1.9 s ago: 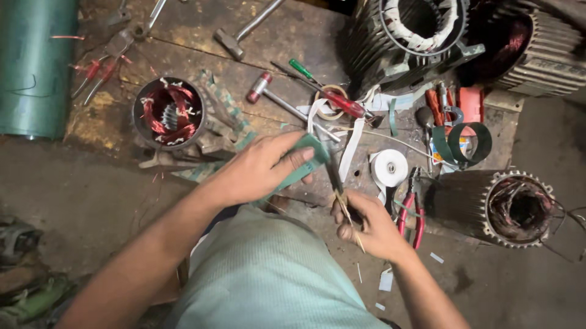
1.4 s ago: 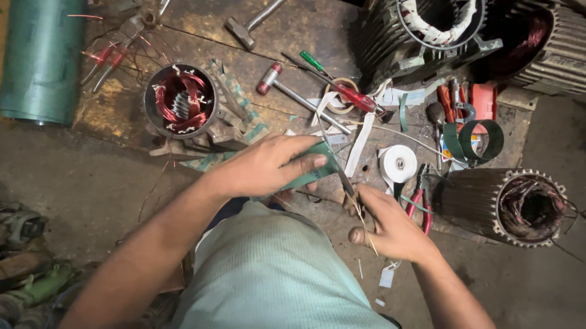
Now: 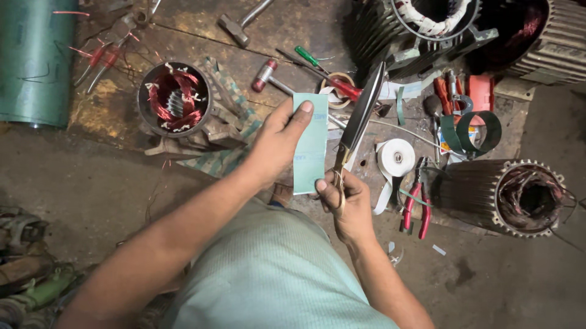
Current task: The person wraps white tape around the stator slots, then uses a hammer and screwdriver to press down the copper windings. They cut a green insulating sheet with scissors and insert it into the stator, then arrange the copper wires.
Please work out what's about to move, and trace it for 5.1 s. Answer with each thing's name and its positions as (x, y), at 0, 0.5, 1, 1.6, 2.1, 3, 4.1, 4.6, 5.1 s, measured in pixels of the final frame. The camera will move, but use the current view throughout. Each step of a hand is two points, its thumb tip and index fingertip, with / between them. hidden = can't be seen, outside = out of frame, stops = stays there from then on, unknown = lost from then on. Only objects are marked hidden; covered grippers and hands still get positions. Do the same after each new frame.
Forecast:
brass-handled scissors: (350, 142) (346, 144) (344, 139) (318, 176) (321, 173) (360, 145) (344, 163) (343, 171) (349, 152)
green insulating sheet piece: (309, 143) (309, 147) (304, 120) (305, 90) (312, 99) (329, 148) (317, 152) (309, 154) (315, 154)
left hand: (308, 106)/(317, 109) (305, 118)/(308, 116) (298, 110)/(293, 117) (299, 79)/(292, 86) (308, 94)/(300, 91) (326, 139)/(319, 137) (319, 138)/(313, 137) (311, 141)/(311, 139) (309, 158)/(311, 150)
right hand: (316, 184)/(318, 185) (312, 187)/(316, 188) (314, 191)/(317, 191) (307, 229)/(306, 211) (309, 215)/(310, 212) (358, 187)/(336, 178) (335, 203)/(338, 208) (335, 210)/(342, 216) (342, 195)/(331, 198)

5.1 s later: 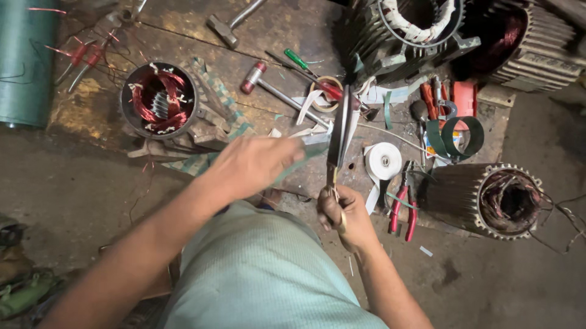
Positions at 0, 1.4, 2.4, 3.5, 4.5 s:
brass-handled scissors: (336, 155) (300, 175) (306, 169) hidden hidden
green insulating sheet piece: (302, 157) (282, 182) (264, 195) (83, 149) (140, 148)
green insulating sheet piece: hidden hidden hidden (141, 115) (129, 111)
left hand: (296, 161)/(299, 153) (285, 155)/(283, 142) (286, 174)/(289, 153) (90, 149)/(83, 117) (134, 142)/(146, 123)
right hand: (329, 198)/(319, 202) (297, 225)/(309, 210) (313, 190)/(327, 191) (197, 121)/(174, 107) (208, 131)/(186, 119)

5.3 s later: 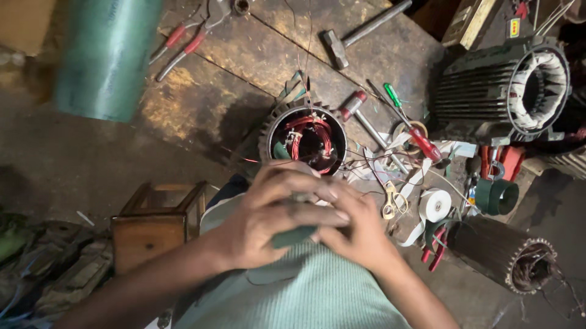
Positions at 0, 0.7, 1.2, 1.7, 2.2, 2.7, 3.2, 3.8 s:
green insulating sheet piece: (295, 235) (308, 120) (306, 121) (303, 119) (305, 120) (304, 115) (303, 121) hidden
left hand: (317, 235)/(329, 209) (293, 127)/(297, 111) (284, 140)/(286, 130) (280, 126)/(283, 124) (295, 121)/(287, 119) (293, 117)/(280, 102) (289, 115)/(278, 103) (295, 122)/(301, 115)
right hand: (323, 218)/(320, 188) (336, 133)/(335, 120) (328, 132)/(322, 121) (325, 124)/(315, 118) (314, 130)/(316, 118) (308, 119)/(313, 103) (319, 119)/(323, 109) (339, 121)/(343, 113)

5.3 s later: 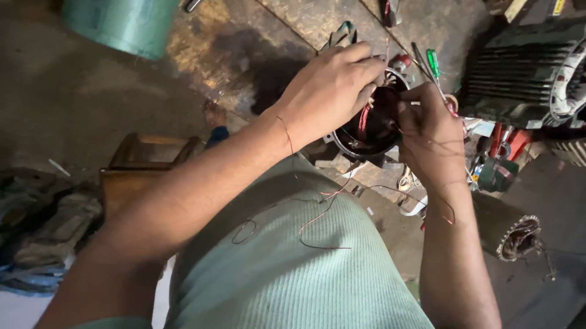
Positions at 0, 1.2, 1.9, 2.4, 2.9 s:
left hand: (367, 90)/(374, 75) (363, 80)/(369, 65) (346, 134)/(345, 122) (328, 161)/(347, 137) (325, 172)/(361, 122)
right hand: (403, 104)/(408, 99) (395, 88)/(404, 81) (388, 141)/(402, 128) (375, 154)/(381, 135) (414, 127)/(381, 114)

